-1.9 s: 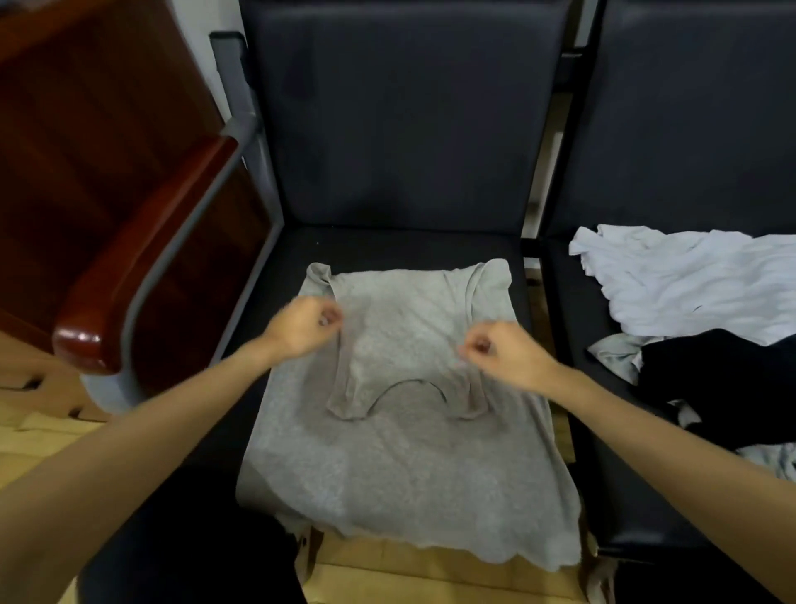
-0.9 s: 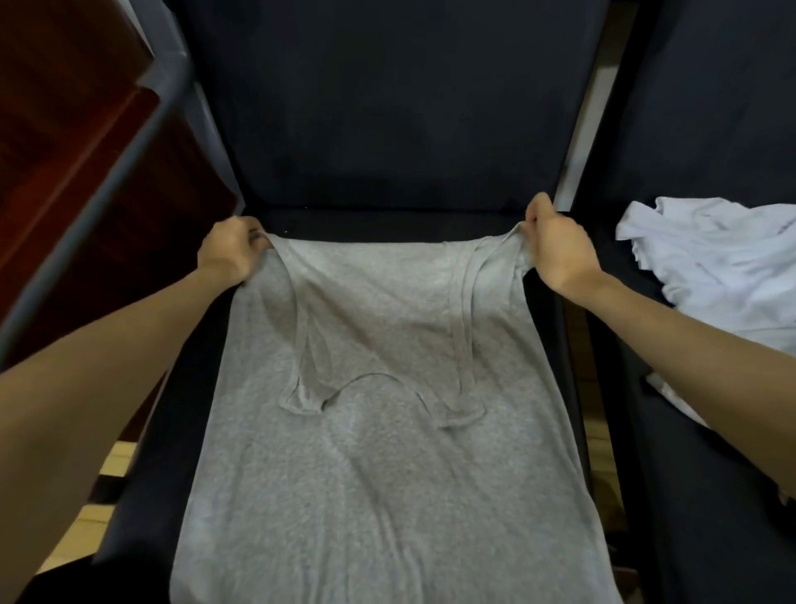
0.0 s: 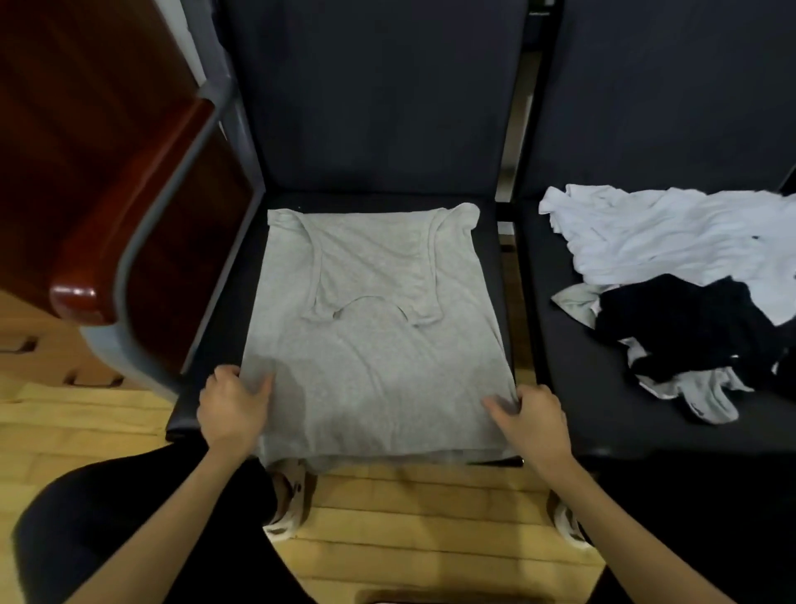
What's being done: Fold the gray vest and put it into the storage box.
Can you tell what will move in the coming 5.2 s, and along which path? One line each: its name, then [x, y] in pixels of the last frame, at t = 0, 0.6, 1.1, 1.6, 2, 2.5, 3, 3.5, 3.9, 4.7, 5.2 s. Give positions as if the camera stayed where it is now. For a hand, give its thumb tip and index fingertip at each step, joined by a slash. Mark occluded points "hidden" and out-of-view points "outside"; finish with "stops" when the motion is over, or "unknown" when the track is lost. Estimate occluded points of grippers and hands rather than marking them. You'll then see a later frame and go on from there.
gray vest: [377, 342] [380, 349] [382, 313] [379, 285] [382, 289] [379, 288] [384, 295] [412, 352] [397, 333] [391, 317] [387, 314]
left hand: [271, 375]/[236, 379] [181, 420]/[193, 438] [204, 314]/[208, 303] [253, 225]/[256, 216] [273, 237]/[258, 227] [471, 338]/[473, 319] [451, 373]/[454, 368] [384, 457]/[389, 458] [355, 385]/[361, 389] [389, 391]/[383, 364] [366, 399]/[362, 399]
right hand: [485, 399]/[518, 418] [554, 431]/[564, 444] [551, 299]/[544, 293] [501, 236]/[489, 227] [465, 230]/[479, 220] [465, 243]/[474, 224] [494, 290]/[513, 293] [517, 413]/[525, 381] [501, 350]/[492, 341] [436, 379]/[426, 334] [462, 370]/[430, 331]

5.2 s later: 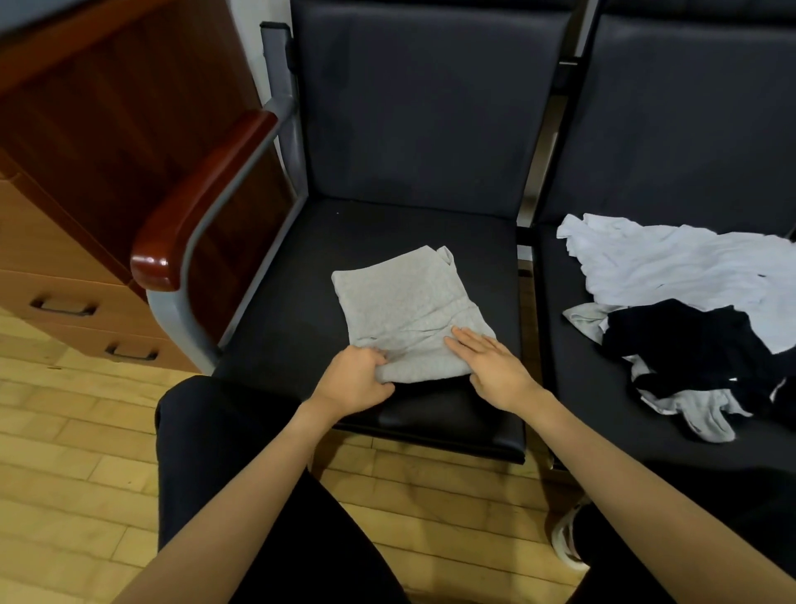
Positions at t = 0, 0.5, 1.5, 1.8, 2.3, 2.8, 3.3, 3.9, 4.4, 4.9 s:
gray vest: [408, 314] [414, 351] [407, 376] [418, 372] [379, 300] outside outside hidden outside outside
left hand: [385, 383]/[381, 383] [349, 342]/[353, 337] [351, 341]/[342, 362] [351, 337]/[346, 363] [312, 289]/[313, 314] outside outside unknown
right hand: [474, 369]/[447, 330] [471, 332]/[478, 345] [454, 353]/[471, 362] [467, 347]/[482, 353] [421, 276]/[439, 279] outside outside outside outside outside

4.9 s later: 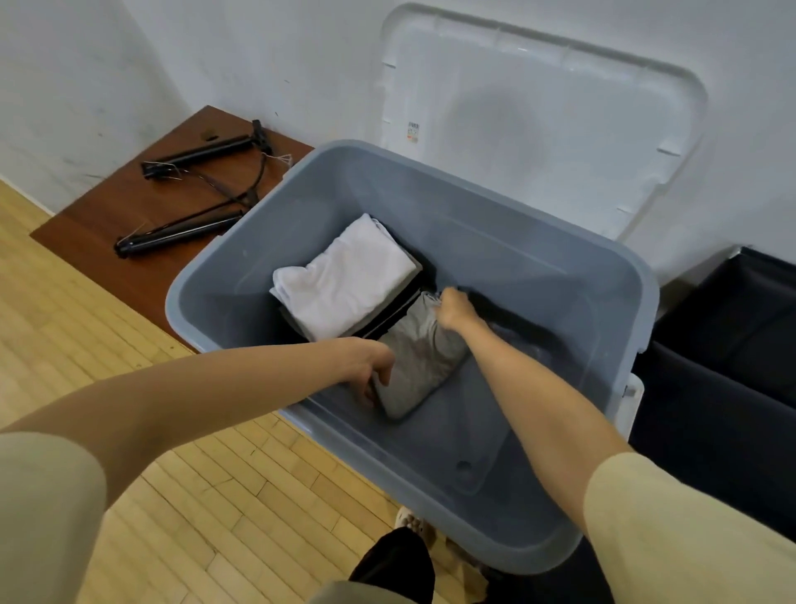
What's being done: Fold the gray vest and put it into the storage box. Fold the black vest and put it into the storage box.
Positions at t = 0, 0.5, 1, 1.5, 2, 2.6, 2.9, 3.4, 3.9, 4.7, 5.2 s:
left hand: [378, 384]/[369, 378] [420, 313]/[428, 313] outside outside outside outside outside outside outside outside outside
right hand: [443, 307]/[444, 307] [478, 294]/[486, 284] outside outside outside outside outside outside outside outside outside

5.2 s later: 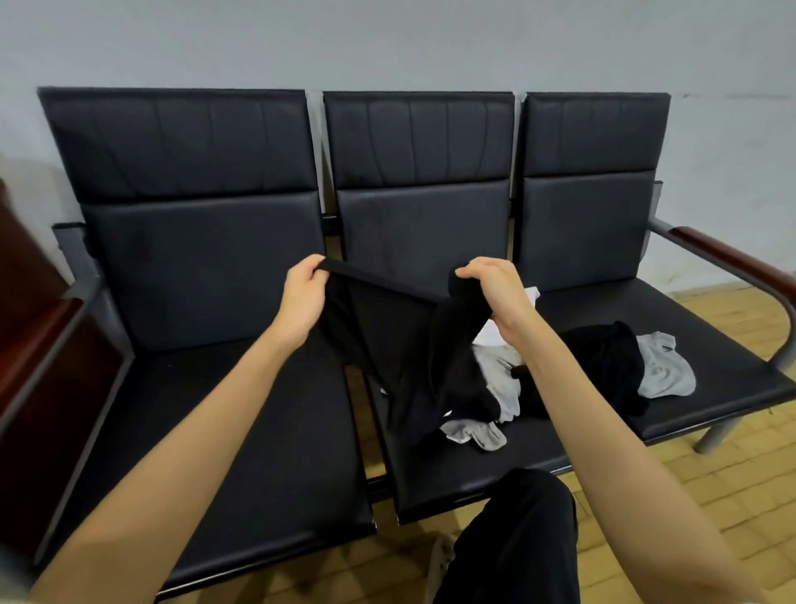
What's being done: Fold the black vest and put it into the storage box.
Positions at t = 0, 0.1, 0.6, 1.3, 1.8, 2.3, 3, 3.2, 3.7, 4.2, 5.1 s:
black vest: [404, 349] [379, 341] [250, 386] [255, 388] [239, 331] [154, 292] [88, 413] [188, 436] [266, 456] [232, 470] [223, 481]
left hand: [324, 271]/[343, 272] [310, 250]/[330, 251] [191, 241]/[197, 234] [100, 313]/[112, 313] [32, 201]/[54, 193] outside/[15, 163] [72, 216]/[83, 210] [193, 296]/[208, 292] [309, 354]/[317, 353] [202, 458]/[205, 439] [81, 584]/outside
right hand: [457, 276]/[466, 287] [452, 258]/[461, 269] [349, 279]/[350, 261] [337, 254]/[323, 255] [270, 183]/[252, 178] [192, 212]/[168, 208] [173, 328]/[144, 329] [270, 416]/[261, 423] [361, 483]/[358, 478] [352, 493]/[369, 474] [359, 491]/[373, 489]

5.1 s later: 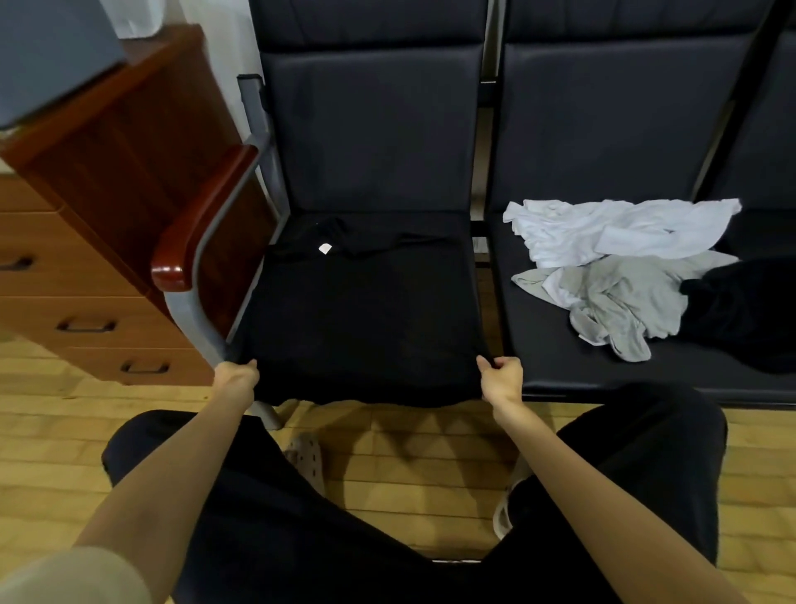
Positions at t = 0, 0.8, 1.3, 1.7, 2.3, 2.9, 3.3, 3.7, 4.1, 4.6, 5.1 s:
black vest: [361, 318] [363, 317] [360, 320] [356, 298] [353, 290] [353, 289] [354, 257] [361, 267] [362, 269] [361, 274] [357, 299]
left hand: [258, 362]/[232, 374] [288, 283]/[279, 265] [294, 258]/[296, 249] [279, 211]/[280, 214] [272, 189]/[275, 206] [278, 189]/[281, 185] [289, 135]/[289, 122] [313, 150]/[308, 145] [311, 162]/[305, 159] [312, 163]/[311, 162] [308, 227]/[309, 226]
right hand: [480, 358]/[492, 362] [412, 304]/[411, 285] [353, 259]/[358, 240] [383, 201]/[379, 203] [379, 186]/[372, 199] [373, 190]/[367, 183] [380, 128]/[377, 113] [391, 143]/[394, 139] [396, 153]/[399, 151] [395, 159]/[400, 157] [403, 210]/[403, 207]

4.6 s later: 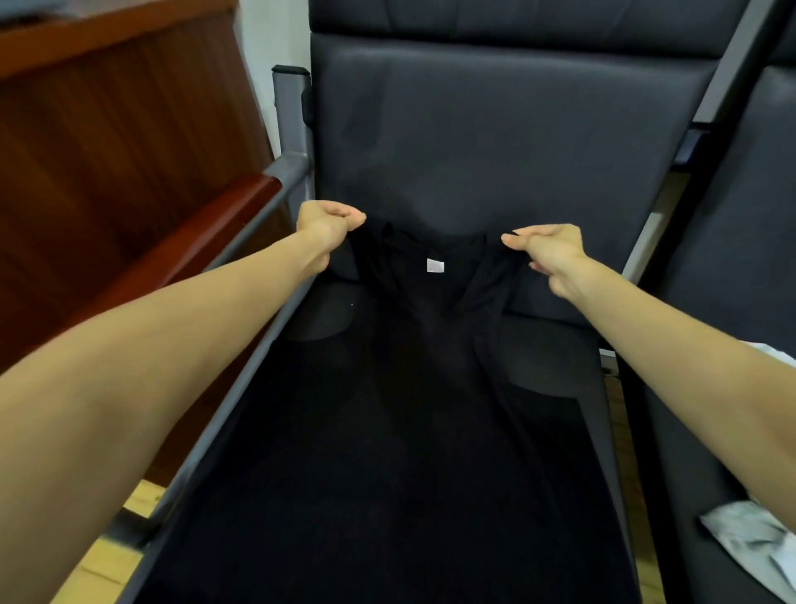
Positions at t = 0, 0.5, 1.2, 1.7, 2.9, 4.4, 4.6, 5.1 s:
black vest: [410, 436] [400, 570] [395, 521] [404, 515] [422, 546] outside [444, 578] [436, 428]
left hand: [363, 220]/[361, 219] [331, 356]/[333, 355] [292, 350]/[294, 321] [302, 316]/[298, 311] [315, 487]/[322, 433] [118, 571]/[103, 575] [128, 479]/[111, 487] [243, 326]/[247, 308]
right hand: [503, 237]/[509, 232] [522, 365]/[529, 372] [543, 407]/[556, 397] [602, 374]/[605, 371] [511, 527]/[504, 498] outside outside [677, 443]/[680, 396]

